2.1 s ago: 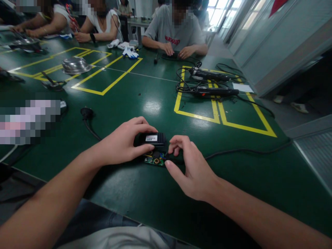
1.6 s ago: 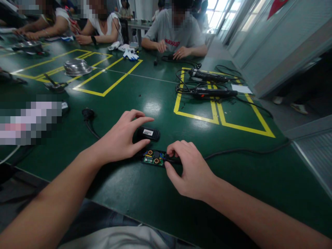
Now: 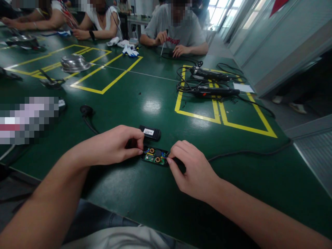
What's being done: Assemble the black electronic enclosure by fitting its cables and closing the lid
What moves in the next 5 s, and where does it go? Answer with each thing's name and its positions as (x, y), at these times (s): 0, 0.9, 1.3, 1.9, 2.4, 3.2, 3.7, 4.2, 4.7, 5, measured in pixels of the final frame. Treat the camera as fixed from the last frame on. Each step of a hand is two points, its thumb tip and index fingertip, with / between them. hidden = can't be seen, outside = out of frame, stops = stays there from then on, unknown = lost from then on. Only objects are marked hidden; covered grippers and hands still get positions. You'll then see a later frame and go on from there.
black enclosure lid with white label: (149, 133) (154, 146) (155, 154) (155, 154) (155, 153) (156, 154) (156, 154) (156, 154) (155, 147) (147, 127)
left hand: (144, 152)/(138, 156) (154, 153)/(160, 141) (154, 162)/(160, 153) (154, 162)/(160, 153) (155, 162)/(160, 153) (155, 162)/(159, 154) (154, 161)/(159, 153) (154, 162)/(160, 153) (157, 156)/(161, 145) (148, 133)/(153, 124)
right hand: (170, 158)/(171, 166) (168, 159)/(169, 141) (164, 162)/(166, 156) (164, 161)/(166, 156) (163, 161)/(166, 156) (163, 161)/(166, 156) (164, 162)/(165, 156) (164, 162)/(166, 156) (165, 162)/(169, 142) (168, 160)/(169, 154)

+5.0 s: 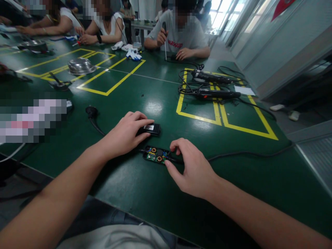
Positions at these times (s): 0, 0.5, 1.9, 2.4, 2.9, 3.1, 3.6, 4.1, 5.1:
black enclosure lid with white label: (149, 128) (153, 130) (153, 130) (157, 140) (159, 155) (159, 154) (159, 151) (152, 132) (152, 132)
black corded enclosure base with circuit board: (156, 156) (157, 156) (159, 157) (160, 158) (160, 161) (160, 161) (162, 160) (158, 156) (158, 157)
left hand: (150, 134)/(155, 125) (150, 140)/(146, 140) (149, 143)/(151, 139) (157, 148)/(163, 137) (159, 164)/(165, 155) (159, 163)/(164, 154) (162, 159)/(166, 149) (152, 137)/(152, 132) (146, 153)/(140, 155)
right hand: (170, 160)/(170, 154) (171, 158)/(170, 160) (175, 157)/(171, 151) (178, 160)/(170, 147) (168, 163)/(169, 158) (168, 163)/(170, 158) (171, 163)/(171, 152) (172, 159)/(171, 159) (176, 154)/(172, 157)

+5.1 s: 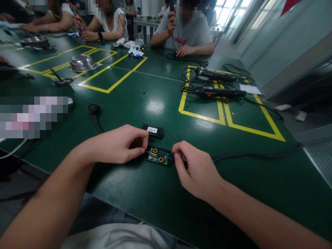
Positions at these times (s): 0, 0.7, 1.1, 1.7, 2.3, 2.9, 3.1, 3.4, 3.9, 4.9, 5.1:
black enclosure lid with white label: (153, 131) (153, 132) (161, 154) (158, 154) stops
left hand: (146, 152)/(141, 154) (152, 137)/(157, 128) (159, 161)/(167, 153) (156, 162)/(163, 154) (158, 162)/(162, 155) (157, 161)/(162, 155) (156, 162)/(161, 155) (156, 162)/(161, 155) (156, 162)/(161, 155) (159, 162)/(162, 156) (160, 159)/(163, 151)
right hand: (178, 153)/(173, 157) (178, 155)/(172, 154) (177, 162)/(171, 150) (167, 163)/(168, 158) (166, 163)/(168, 159) (166, 163)/(168, 158) (166, 163)/(168, 158) (166, 163)/(167, 157) (166, 163)/(167, 157) (166, 163)/(166, 158) (167, 161)/(167, 145)

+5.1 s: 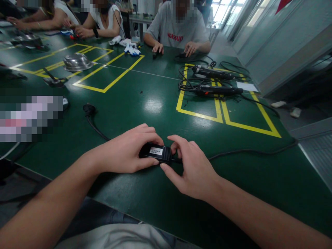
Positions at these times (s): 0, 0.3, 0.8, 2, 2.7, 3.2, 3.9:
black enclosure lid with white label: (157, 151) (149, 128) (151, 128) (151, 128) (150, 128) (155, 152) (156, 153)
left hand: (158, 159)/(161, 150) (151, 133)/(155, 125) (151, 145)/(144, 138) (141, 152)/(139, 153) (150, 138)/(154, 124) (155, 161)/(161, 151) (155, 161)/(161, 152)
right hand: (165, 161)/(165, 144) (172, 158)/(168, 152) (170, 159)/(169, 161) (175, 155)/(173, 162) (175, 155)/(174, 149) (173, 162)/(171, 149) (166, 161)/(168, 156)

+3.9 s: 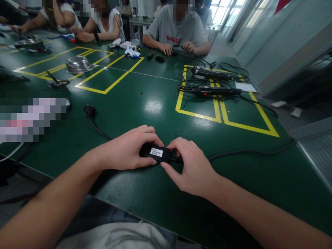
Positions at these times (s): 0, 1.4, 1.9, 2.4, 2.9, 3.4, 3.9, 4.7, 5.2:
black enclosure lid with white label: (156, 153) (157, 152) (152, 133) (149, 129) (149, 129) (149, 129) (149, 129) (155, 155) (158, 154)
left hand: (156, 161)/(161, 152) (157, 161)/(162, 152) (155, 141)/(157, 132) (148, 140)/(145, 136) (146, 156)/(141, 156) (144, 153)/(139, 156) (149, 135)/(152, 135) (153, 160)/(163, 150) (156, 160)/(164, 147)
right hand: (166, 161)/(168, 156) (165, 160)/(168, 156) (169, 158)/(173, 150) (170, 158)/(170, 160) (169, 160)/(169, 161) (173, 155)/(175, 164) (175, 156)/(170, 146) (166, 165)/(167, 151) (166, 161)/(167, 153)

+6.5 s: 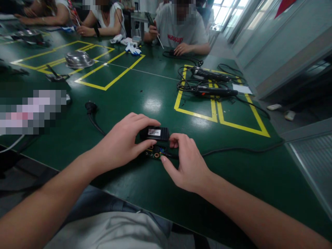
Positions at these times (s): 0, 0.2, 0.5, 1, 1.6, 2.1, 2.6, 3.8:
black enclosure lid with white label: (155, 133) (155, 128) (153, 128) (152, 127) (152, 127) (152, 127) (155, 132) (155, 146)
left hand: (155, 141)/(160, 130) (152, 132)/(158, 124) (149, 136)/(153, 129) (144, 145)/(140, 148) (137, 140)/(140, 143) (139, 138)/(144, 135) (155, 137)/(156, 128) (157, 153)/(160, 143)
right hand: (167, 155)/(167, 144) (168, 154)/(167, 152) (168, 155)/(169, 158) (166, 153)/(167, 153) (170, 148)/(171, 154) (169, 149)/(172, 154) (168, 153)/(167, 139) (160, 153)/(161, 147)

